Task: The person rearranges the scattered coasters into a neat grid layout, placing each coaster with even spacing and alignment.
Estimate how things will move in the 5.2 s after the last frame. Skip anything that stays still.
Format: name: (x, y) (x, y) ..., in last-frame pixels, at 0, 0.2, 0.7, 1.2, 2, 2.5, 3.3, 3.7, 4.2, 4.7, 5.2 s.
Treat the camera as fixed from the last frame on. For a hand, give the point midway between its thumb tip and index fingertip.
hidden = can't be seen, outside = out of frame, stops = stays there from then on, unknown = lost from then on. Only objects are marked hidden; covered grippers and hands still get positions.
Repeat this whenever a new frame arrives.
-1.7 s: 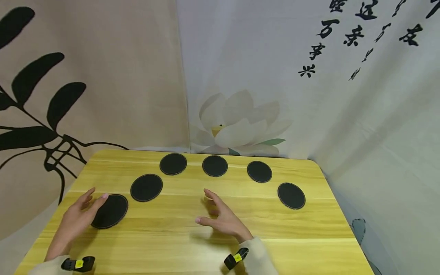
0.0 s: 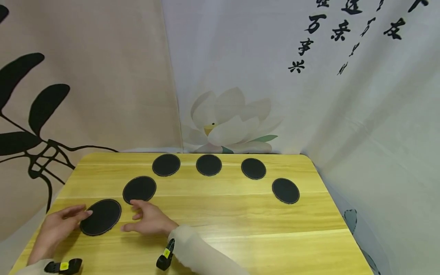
round black coaster: (100, 217) (100, 217) (102, 218) (103, 218) (107, 217) (117, 214) (136, 211) (147, 208) (160, 205) (173, 198) (181, 196)
left hand: (83, 207) (84, 209) (84, 215) (85, 218) (86, 215) (96, 212) (117, 208) (128, 204) (142, 201) (155, 195) (164, 193)
right hand: (122, 214) (118, 215) (113, 221) unknown

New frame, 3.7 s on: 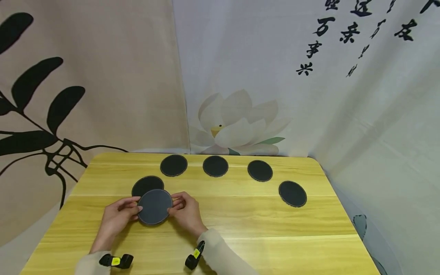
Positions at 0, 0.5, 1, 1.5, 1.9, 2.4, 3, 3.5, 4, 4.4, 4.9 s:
round black coaster: (155, 207) (167, 204) (180, 198) (188, 196) stops
left hand: (137, 202) (150, 200) (163, 194) (171, 192) (172, 192) (172, 193) (172, 193) (163, 188) (138, 186) (130, 186) (130, 185)
right hand: (165, 204) (177, 201) (189, 196) (197, 193) (198, 191) (197, 192) (197, 192) (189, 186) (172, 186) (161, 187) (155, 188)

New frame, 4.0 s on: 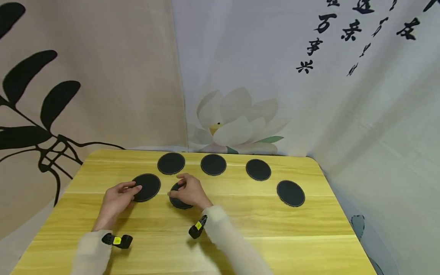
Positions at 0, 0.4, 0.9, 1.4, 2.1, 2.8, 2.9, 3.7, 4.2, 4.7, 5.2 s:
round black coaster: (144, 188) (144, 188) (144, 188) (145, 189) (144, 188) (147, 190) (149, 190) (164, 193) (174, 193) (182, 194) (195, 194)
left hand: (135, 184) (126, 184) (126, 183) (130, 185) (126, 185) (129, 188) (131, 188) (146, 189) (156, 189) (165, 192) (177, 193)
right hand: (169, 185) (158, 185) (151, 186) (150, 188) (151, 188) (156, 185) (158, 185) (173, 187) (183, 189) (191, 190) (203, 190)

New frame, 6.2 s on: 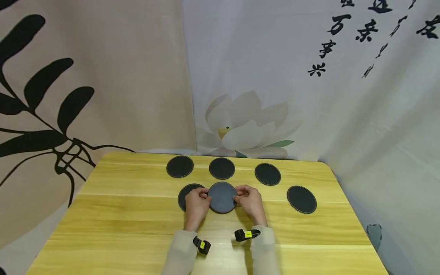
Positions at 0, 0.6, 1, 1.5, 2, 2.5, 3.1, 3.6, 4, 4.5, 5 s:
left hand: (205, 194) (207, 194) (208, 194) (207, 195) (205, 187) (203, 173) (207, 165) stops
right hand: (230, 193) (231, 194) (231, 194) (230, 193) (233, 187) (234, 180) (231, 170) (228, 167) stops

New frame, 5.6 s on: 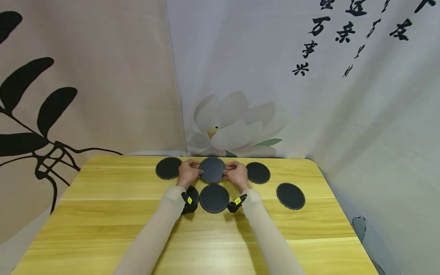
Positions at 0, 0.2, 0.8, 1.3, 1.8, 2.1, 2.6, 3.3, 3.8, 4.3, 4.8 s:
round black coaster: (212, 170) (213, 171) (214, 176) (218, 182) (223, 188) (227, 190) (234, 192) (241, 194) (244, 196) stops
left hand: (198, 167) (198, 167) (200, 173) (204, 179) (208, 184) (212, 187) (219, 189) (227, 192) stops
right hand: (220, 168) (220, 169) (223, 175) (226, 181) (231, 186) (235, 187) (242, 189) (250, 191) (252, 194) stops

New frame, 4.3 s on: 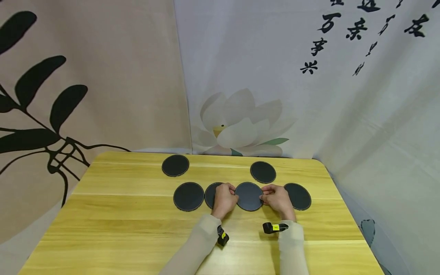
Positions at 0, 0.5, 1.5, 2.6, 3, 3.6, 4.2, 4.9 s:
left hand: (233, 193) (232, 193) (229, 179) (180, 168) (169, 166) (162, 162) stops
right hand: (257, 194) (256, 195) (249, 182) (211, 174) (203, 171) (190, 169) (181, 169) (182, 168)

